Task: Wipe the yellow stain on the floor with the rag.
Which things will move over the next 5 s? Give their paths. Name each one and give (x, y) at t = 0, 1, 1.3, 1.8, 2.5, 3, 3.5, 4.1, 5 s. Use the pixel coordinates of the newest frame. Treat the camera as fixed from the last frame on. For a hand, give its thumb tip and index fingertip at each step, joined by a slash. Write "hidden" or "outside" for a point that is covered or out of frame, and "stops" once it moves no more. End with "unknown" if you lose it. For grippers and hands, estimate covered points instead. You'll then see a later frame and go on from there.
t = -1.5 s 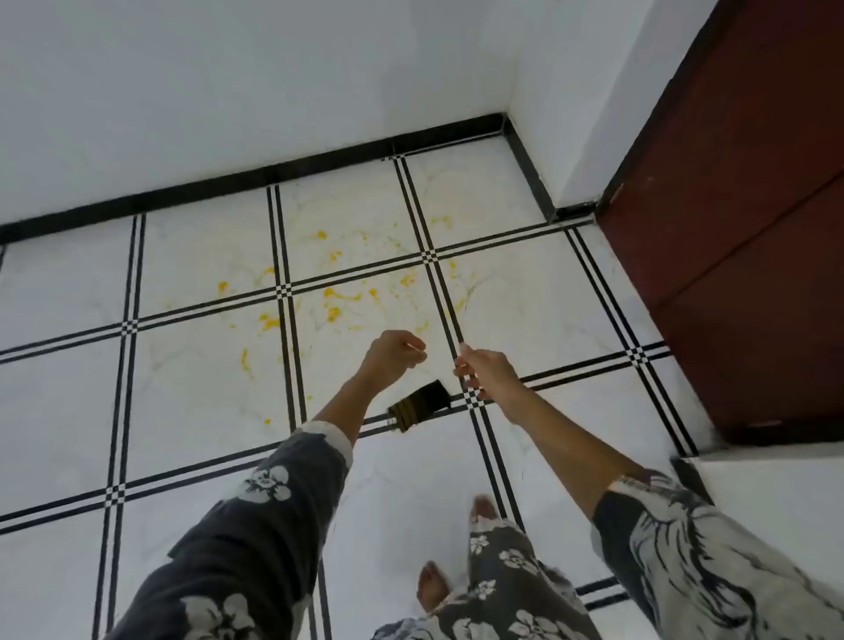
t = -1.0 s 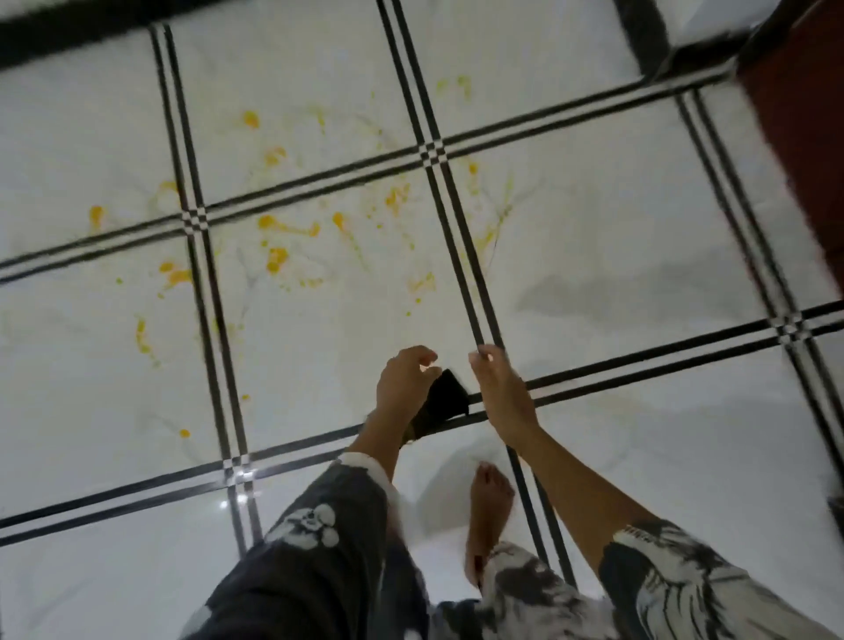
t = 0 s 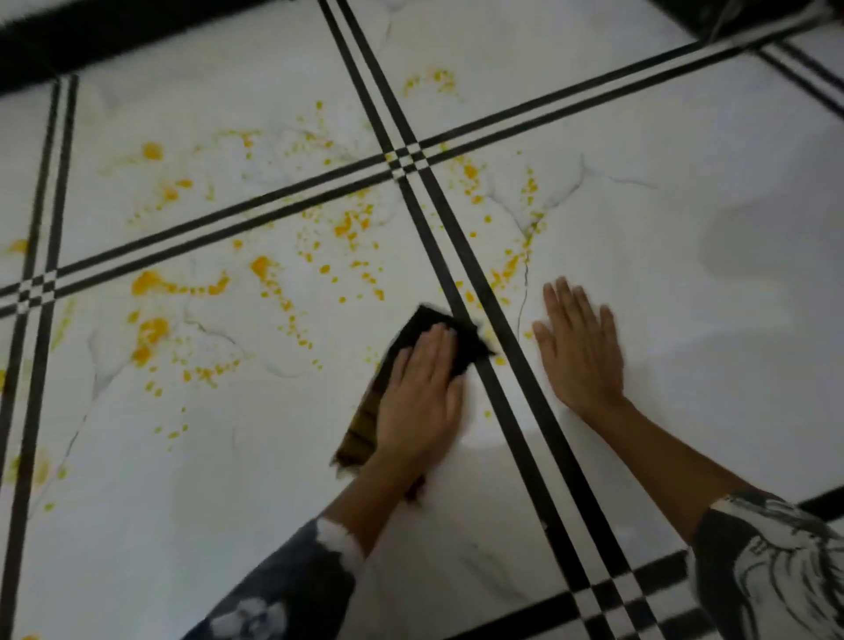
black and yellow striped rag: (400, 393) (404, 379) (515, 382) (504, 383) (425, 256) (441, 230) (448, 219) (553, 231) (534, 244)
left hand: (457, 374)/(442, 333) (451, 363)/(450, 321) (572, 378)/(560, 338) (567, 384)/(563, 338) (462, 223)/(445, 195) (477, 202)/(461, 175) (482, 191)/(467, 165) (600, 212)/(594, 182) (582, 223)/(566, 192)
right hand: (541, 323)/(553, 286) (616, 319)/(630, 284) (617, 325)/(627, 295) (614, 322)/(631, 289) (566, 230)/(577, 197) (570, 227)/(581, 206) (572, 226)/(584, 201) (635, 235)/(646, 208) (634, 235)/(646, 207)

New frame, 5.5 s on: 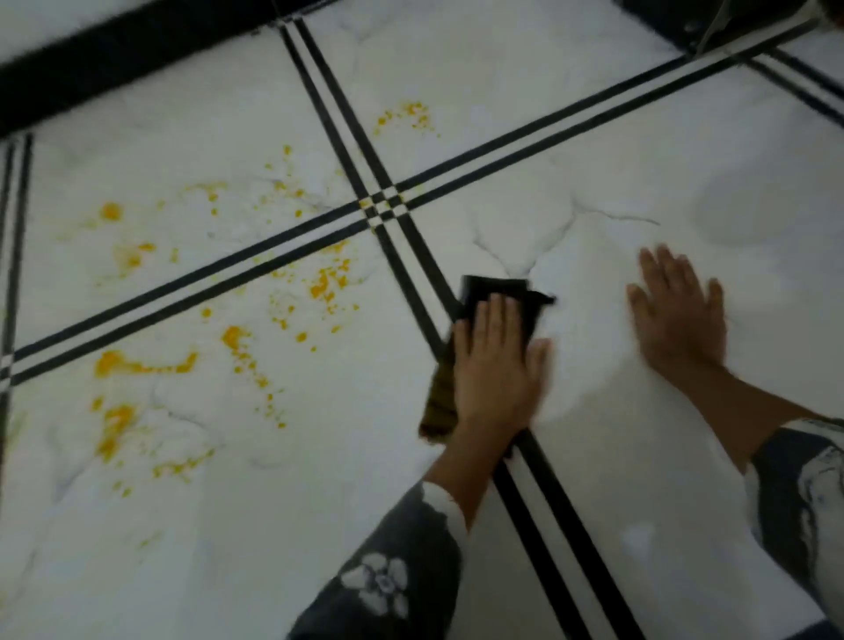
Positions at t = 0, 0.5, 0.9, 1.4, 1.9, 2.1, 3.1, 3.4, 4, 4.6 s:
black and yellow striped rag: (483, 359) (335, 468) (251, 556) (274, 536) (295, 402) (286, 398) (293, 290) (349, 256) (339, 239) (430, 237)
left hand: (539, 337)/(505, 305) (387, 457)/(379, 400) (307, 537)/(285, 462) (331, 512)/(314, 441) (335, 373)/(318, 329) (325, 367)/(316, 326) (307, 250)/(281, 234) (376, 224)/(361, 213) (350, 199)/(322, 189) (462, 196)/(437, 182)
right hand: (636, 291)/(647, 252) (416, 383)/(432, 341) (364, 478)/(389, 428) (400, 515)/(423, 464) (393, 390)/(406, 339) (390, 396)/(406, 345) (420, 207)/(418, 181) (420, 213)/(421, 199) (428, 194)/(436, 177) (506, 191)/(517, 166)

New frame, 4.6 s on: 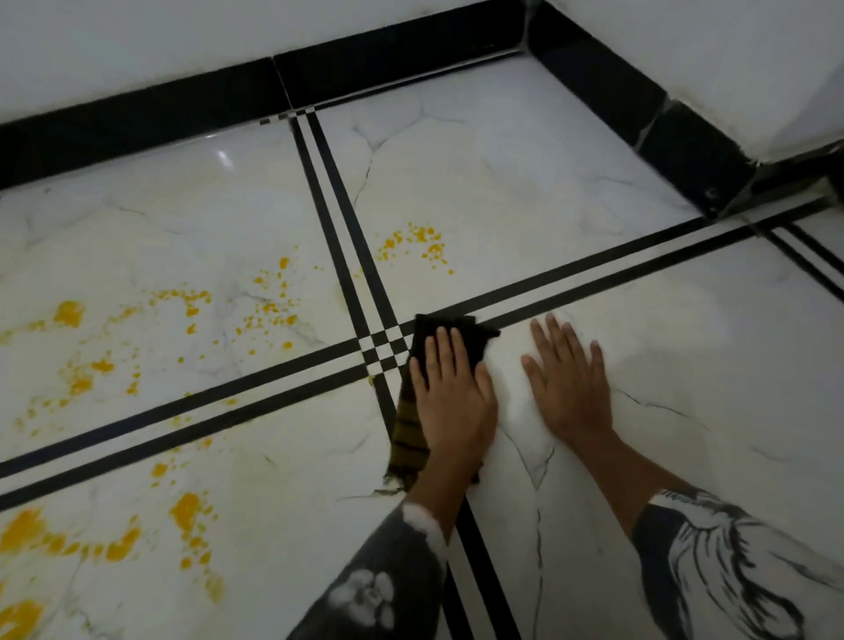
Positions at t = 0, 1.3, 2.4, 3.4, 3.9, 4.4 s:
black and yellow striped rag: (439, 399) (482, 252) (415, 313) (394, 324) (300, 307) (269, 304)
left hand: (480, 363)/(451, 331) (375, 319)/(335, 288) (357, 322)/(334, 293) (427, 291)/(410, 259) (301, 275)/(286, 249) (268, 278)/(242, 260)
right hand: (528, 358)/(538, 320) (448, 238)/(457, 211) (382, 301)/(378, 279) (456, 281)/(462, 251) (381, 267)/(386, 238) (381, 269)/(384, 239)

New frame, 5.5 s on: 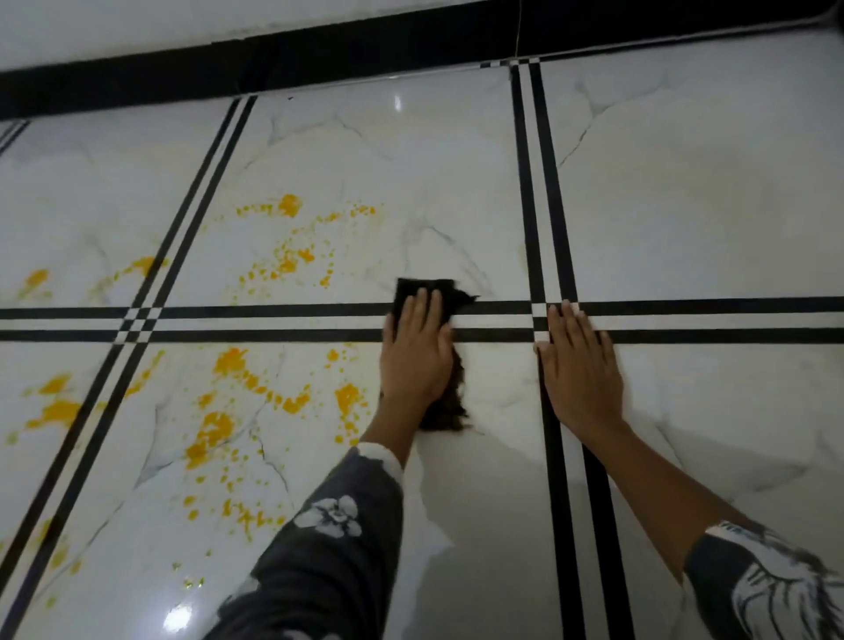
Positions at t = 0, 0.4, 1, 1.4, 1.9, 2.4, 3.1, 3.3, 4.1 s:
black and yellow striped rag: (430, 352) (474, 370) (473, 305) (483, 284) (397, 394) (294, 445) (282, 459) (215, 543) (243, 511)
left hand: (445, 328)/(431, 295) (501, 340)/(490, 303) (496, 278)/(483, 248) (507, 257)/(496, 229) (411, 367)/(394, 331) (300, 413)/(275, 385) (288, 430)/(284, 391) (217, 509)/(191, 478) (243, 468)/(233, 427)
right hand: (544, 341)/(557, 308) (550, 341)/(561, 306) (608, 322)/(626, 290) (611, 324)/(630, 289) (487, 357)/(506, 319) (382, 352)/(399, 321) (363, 402)/(372, 360) (324, 439)/(328, 393) (291, 417)/(305, 374)

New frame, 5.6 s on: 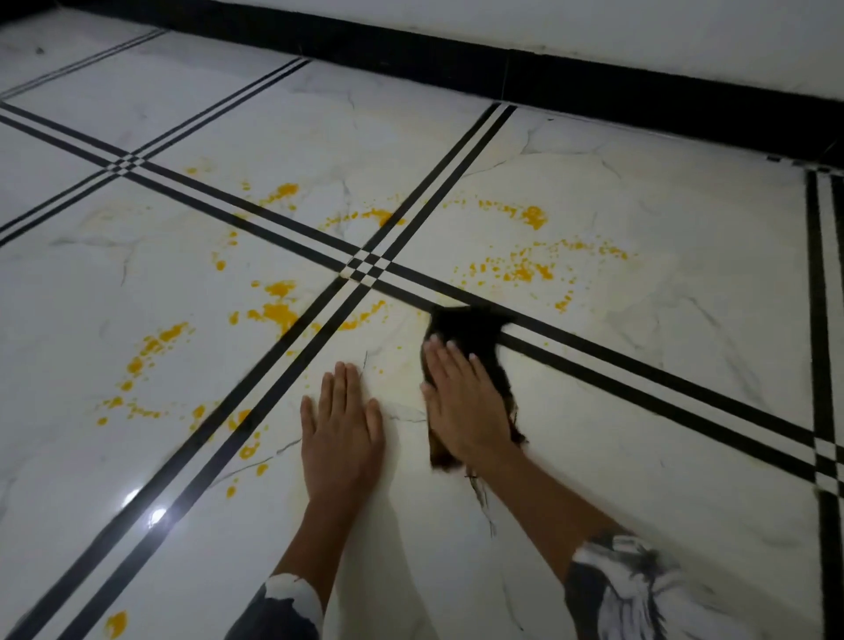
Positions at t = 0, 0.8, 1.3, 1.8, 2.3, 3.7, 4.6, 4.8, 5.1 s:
black and yellow striped rag: (470, 385) (579, 391) (676, 287) (619, 293) (605, 293) (559, 319) (551, 261) (526, 247) (541, 237)
left hand: (370, 403)/(345, 361) (462, 349)/(434, 311) (496, 312)/(466, 281) (492, 311)/(463, 282) (495, 312)/(466, 283) (491, 314)/(463, 289) (593, 242)/(589, 213) (553, 214)/(524, 195) (573, 209)/(564, 185)
right hand: (427, 375)/(432, 350) (549, 367)/(545, 360) (643, 268)/(664, 248) (587, 277)/(590, 263) (572, 278)/(578, 257) (530, 292)/(544, 271) (628, 278)/(637, 252) (627, 273)/(637, 246) (629, 267)/(638, 245)

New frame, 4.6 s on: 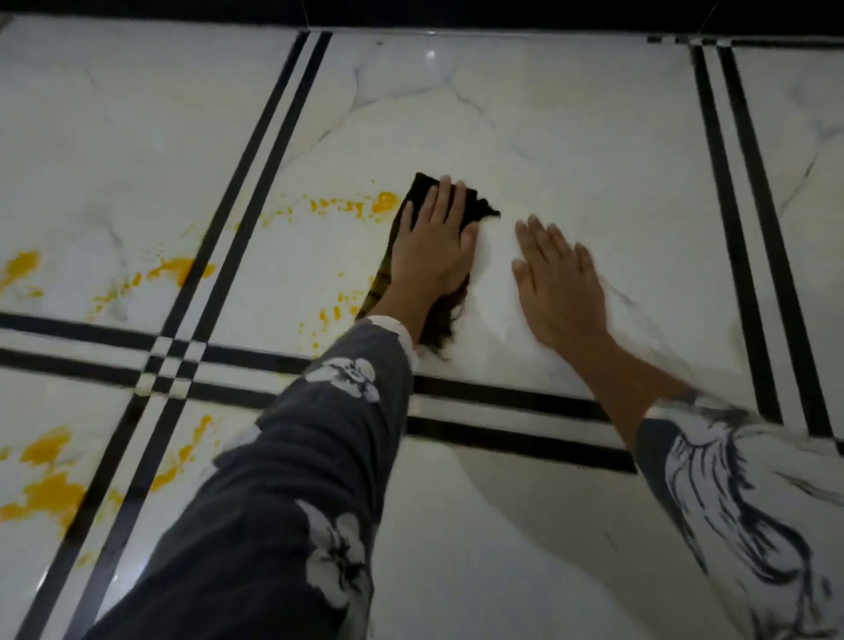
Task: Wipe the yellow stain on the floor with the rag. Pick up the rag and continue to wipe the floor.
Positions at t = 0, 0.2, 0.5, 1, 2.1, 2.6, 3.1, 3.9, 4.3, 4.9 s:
black and yellow striped rag: (426, 260) (390, 247) (407, 225) (348, 244) (323, 488) (477, 551) hidden hidden hidden hidden
left hand: (469, 223)/(454, 181) (409, 196)/(366, 176) (434, 179)/(415, 145) (366, 196)/(336, 170) (374, 417)/(299, 374) (453, 461)/(496, 460) unknown
right hand: (521, 263)/(524, 222) (519, 257)/(523, 215) (518, 252)/(523, 213) (521, 253)/(524, 213) (480, 340)/(499, 298) (605, 404)/(598, 387) unknown

